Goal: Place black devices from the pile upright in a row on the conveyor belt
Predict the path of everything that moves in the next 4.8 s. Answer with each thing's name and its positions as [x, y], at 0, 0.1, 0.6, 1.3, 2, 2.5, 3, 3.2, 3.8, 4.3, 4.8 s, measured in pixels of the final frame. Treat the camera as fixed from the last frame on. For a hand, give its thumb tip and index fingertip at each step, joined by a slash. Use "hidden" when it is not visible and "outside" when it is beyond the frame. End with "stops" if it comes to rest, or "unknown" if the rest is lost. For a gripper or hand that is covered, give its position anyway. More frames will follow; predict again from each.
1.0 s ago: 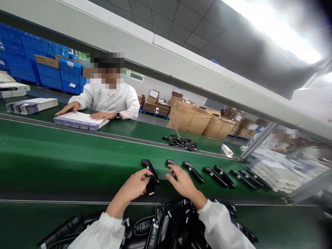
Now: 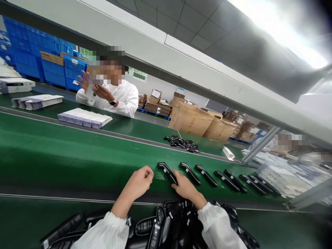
black handheld device with white label: [168, 172] [168, 172] [173, 172] [191, 170] stops
left hand: [152, 175]/[152, 178] [153, 175]/[154, 179] [154, 176]/[154, 182] [176, 183]/[170, 191] [228, 221]/[217, 201] outside/[209, 217] [168, 225]/[172, 204] [163, 231]/[169, 214] outside outside outside
right hand: [174, 185]/[172, 170] [174, 182]/[172, 168] [174, 175]/[177, 171] [239, 198]/[234, 195] [228, 211]/[222, 198] [222, 215]/[214, 206] [217, 215]/[207, 201] [214, 216]/[204, 201] [197, 231]/[184, 207] [236, 217]/[223, 196] outside

